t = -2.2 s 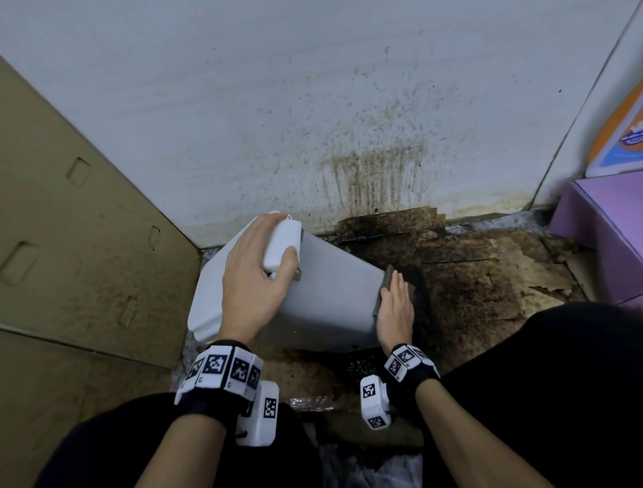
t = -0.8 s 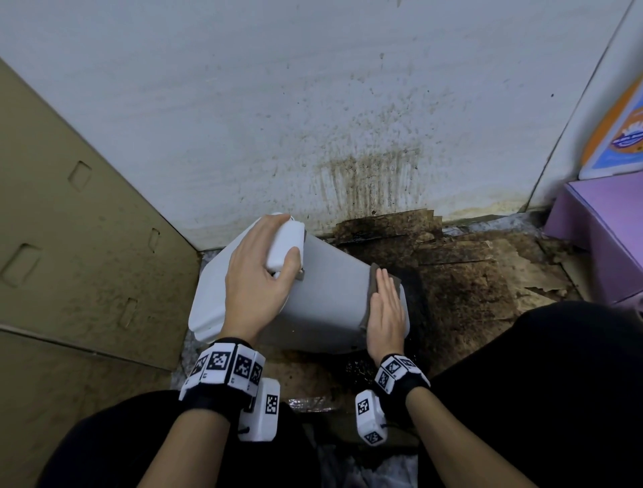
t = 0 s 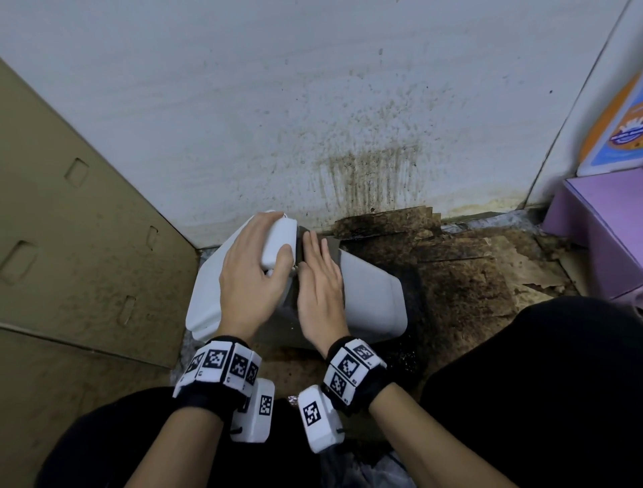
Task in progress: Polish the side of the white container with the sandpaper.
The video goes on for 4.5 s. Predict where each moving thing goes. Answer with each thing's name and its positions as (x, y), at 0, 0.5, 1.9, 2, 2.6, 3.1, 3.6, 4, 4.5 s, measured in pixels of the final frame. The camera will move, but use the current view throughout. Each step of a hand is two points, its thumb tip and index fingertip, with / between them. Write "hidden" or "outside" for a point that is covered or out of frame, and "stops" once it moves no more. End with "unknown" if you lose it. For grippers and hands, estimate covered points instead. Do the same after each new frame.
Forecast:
dark folded sandpaper: (318, 256) (358, 274) (344, 268) (367, 276) (380, 282) (317, 259) (320, 258) (326, 271) (356, 228)
left hand: (281, 247)/(280, 216) (286, 246)/(284, 215) (285, 247)/(282, 216) (286, 248)/(283, 216) (285, 248)/(281, 215) (285, 246)/(282, 215) (290, 246)/(287, 214) (294, 246)/(290, 215) (328, 242)/(335, 212)
right hand: (308, 265)/(308, 232) (360, 276)/(360, 252) (342, 271)/(343, 243) (367, 278)/(369, 257) (380, 284)/(390, 266) (299, 278)/(306, 241) (303, 275)/(314, 243) (336, 259)/(330, 233) (363, 231)/(358, 203)

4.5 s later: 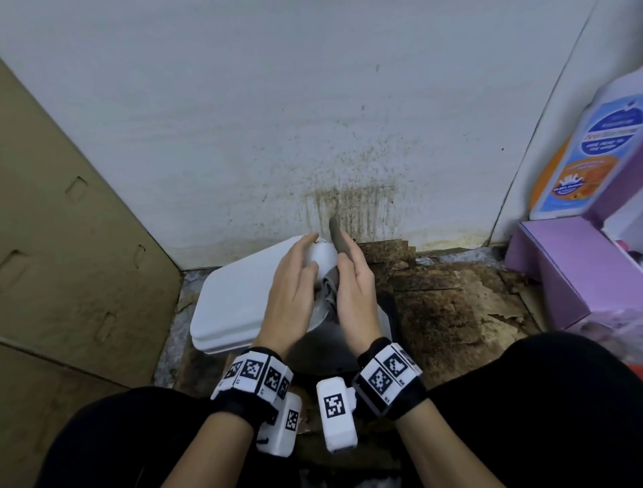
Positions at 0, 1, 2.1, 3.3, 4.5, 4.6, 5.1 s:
white lidded container: (271, 300) (345, 311) (343, 312) (345, 309) (347, 313) stops
dark folded sandpaper: (336, 252) (435, 276) (455, 294) (419, 316) (401, 305) (402, 308) (401, 313)
left hand: (311, 262)/(318, 237) (297, 290)/(254, 299) (285, 283)/(253, 296) (325, 288)/(305, 294) (333, 306)/(309, 297) (332, 304)/(315, 292) (330, 307)/(319, 297)
right hand: (341, 254)/(338, 230) (409, 272)/(435, 257) (453, 297)/(456, 284) (400, 314)/(423, 303) (376, 304)/(400, 283) (377, 309)/(406, 288) (381, 312)/(405, 293)

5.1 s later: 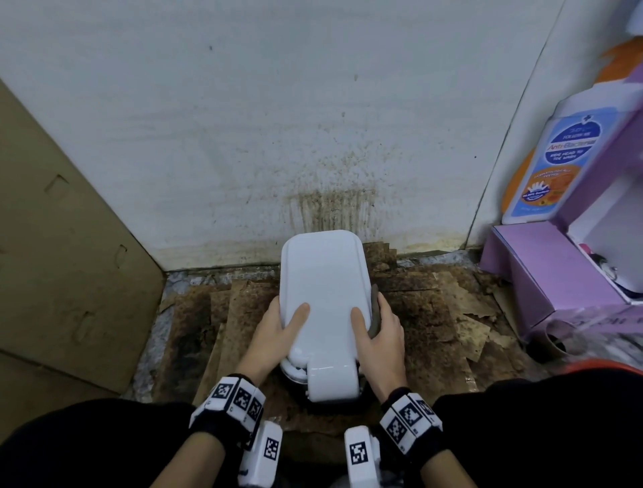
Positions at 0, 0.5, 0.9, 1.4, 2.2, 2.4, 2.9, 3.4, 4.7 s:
white lidded container: (325, 313) (325, 313) (295, 320) (287, 320) (272, 315) stops
dark folded sandpaper: (375, 309) (375, 301) (337, 305) (318, 311) (291, 314) (305, 319) (307, 320) (317, 329) (326, 337)
left hand: (307, 303)/(297, 294) (309, 305)/(283, 288) (311, 296)/(295, 270) (281, 302)/(265, 274) (260, 304)/(247, 276) (260, 303)/(248, 276) (258, 303)/(247, 275) (260, 304)/(248, 277) (253, 307)/(242, 279)
right hand: (356, 307)/(379, 290) (373, 306)/(378, 288) (345, 309)/(340, 292) (325, 315)/(323, 298) (290, 336)/(290, 308) (305, 339)/(306, 314) (305, 337)/(306, 314) (320, 348)/(320, 323) (325, 351)/(326, 328)

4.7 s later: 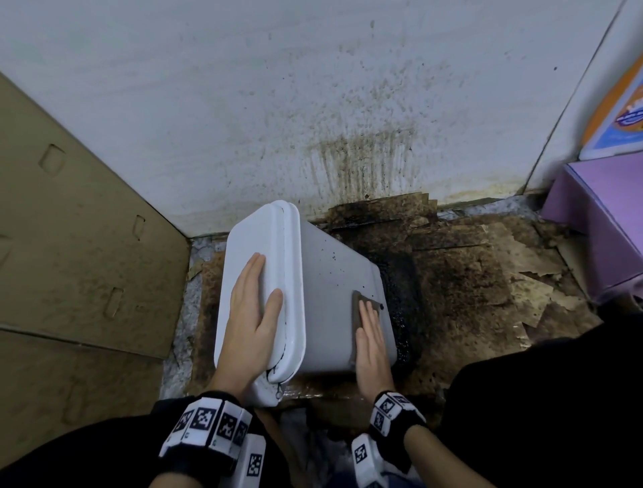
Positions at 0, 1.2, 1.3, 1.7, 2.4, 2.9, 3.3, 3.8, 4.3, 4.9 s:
white lidded container: (300, 295) (292, 295) (292, 295) (292, 292) (289, 291) (287, 293) (292, 291) stops
dark folded sandpaper: (362, 312) (310, 272) (312, 264) (338, 269) (335, 272) (321, 258) (366, 279) (345, 274) (307, 272) (365, 306)
right hand: (362, 327)/(362, 301) (305, 299)/(306, 266) (304, 285)/(307, 254) (332, 278)/(337, 252) (325, 277)/(335, 253) (312, 258)/(313, 233) (357, 277)/(366, 262) (336, 272)/(345, 253) (308, 277)/(303, 249) (361, 317)/(363, 291)

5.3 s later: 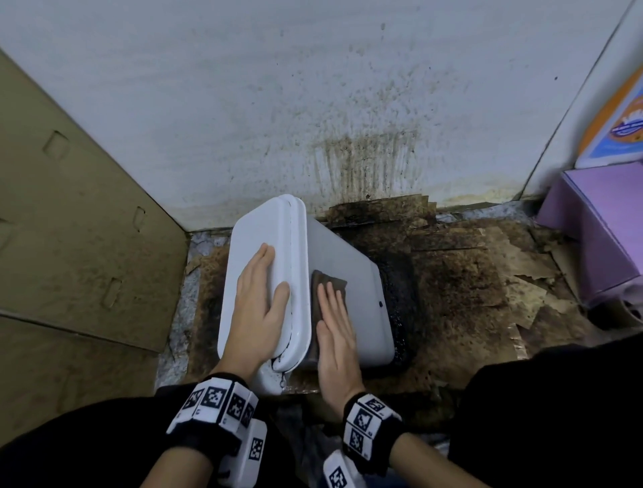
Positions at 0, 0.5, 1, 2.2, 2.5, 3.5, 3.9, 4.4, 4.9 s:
white lidded container: (302, 286) (306, 286) (306, 288) (316, 290) (312, 290) (301, 287) (305, 283) (301, 286) (305, 292)
dark folded sandpaper: (325, 297) (379, 318) (378, 324) (368, 317) (360, 318) (328, 250) (366, 272) (362, 270) (340, 288)
left hand: (282, 282)/(271, 246) (288, 283)/(275, 248) (285, 283)/(272, 248) (301, 280)/(287, 245) (295, 282)/(280, 246) (284, 282)/(270, 248) (288, 283)/(276, 248) (284, 282)/(271, 248) (297, 281)/(283, 245)
right hand: (326, 320)/(323, 287) (375, 331)/(375, 307) (374, 330)/(381, 310) (367, 327)/(366, 302) (354, 326)/(359, 300) (323, 259)/(325, 234) (356, 267)/(364, 254) (352, 277)/(355, 264) (332, 305)/(332, 276)

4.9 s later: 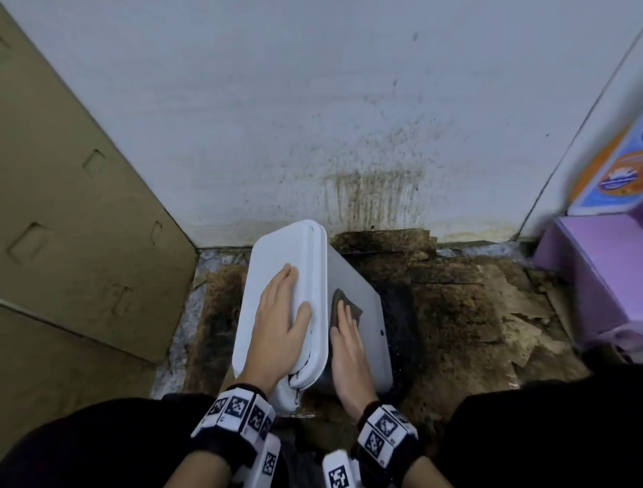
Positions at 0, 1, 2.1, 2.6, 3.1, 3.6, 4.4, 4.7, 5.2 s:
white lidded container: (311, 313) (305, 319) (297, 320) (298, 322) (304, 318) (298, 315) (300, 314) stops
dark folded sandpaper: (344, 312) (349, 320) (323, 306) (330, 255) (337, 257) (335, 340) (336, 242) (340, 247) (346, 294)
left hand: (305, 301)/(295, 267) (299, 299)/(290, 268) (300, 296)/(298, 265) (308, 295)/(304, 265) (316, 295)/(312, 264) (311, 294)/(308, 264) (315, 293)/(311, 262) (320, 293)/(316, 261) (324, 293)/(319, 261)
right hand: (335, 327)/(336, 300) (350, 331)/(352, 311) (317, 307)/(325, 280) (322, 246)/(330, 228) (332, 258)/(340, 232) (335, 343)/(342, 310) (333, 241)/(341, 218) (339, 250)/(339, 221) (346, 308)/(340, 274)

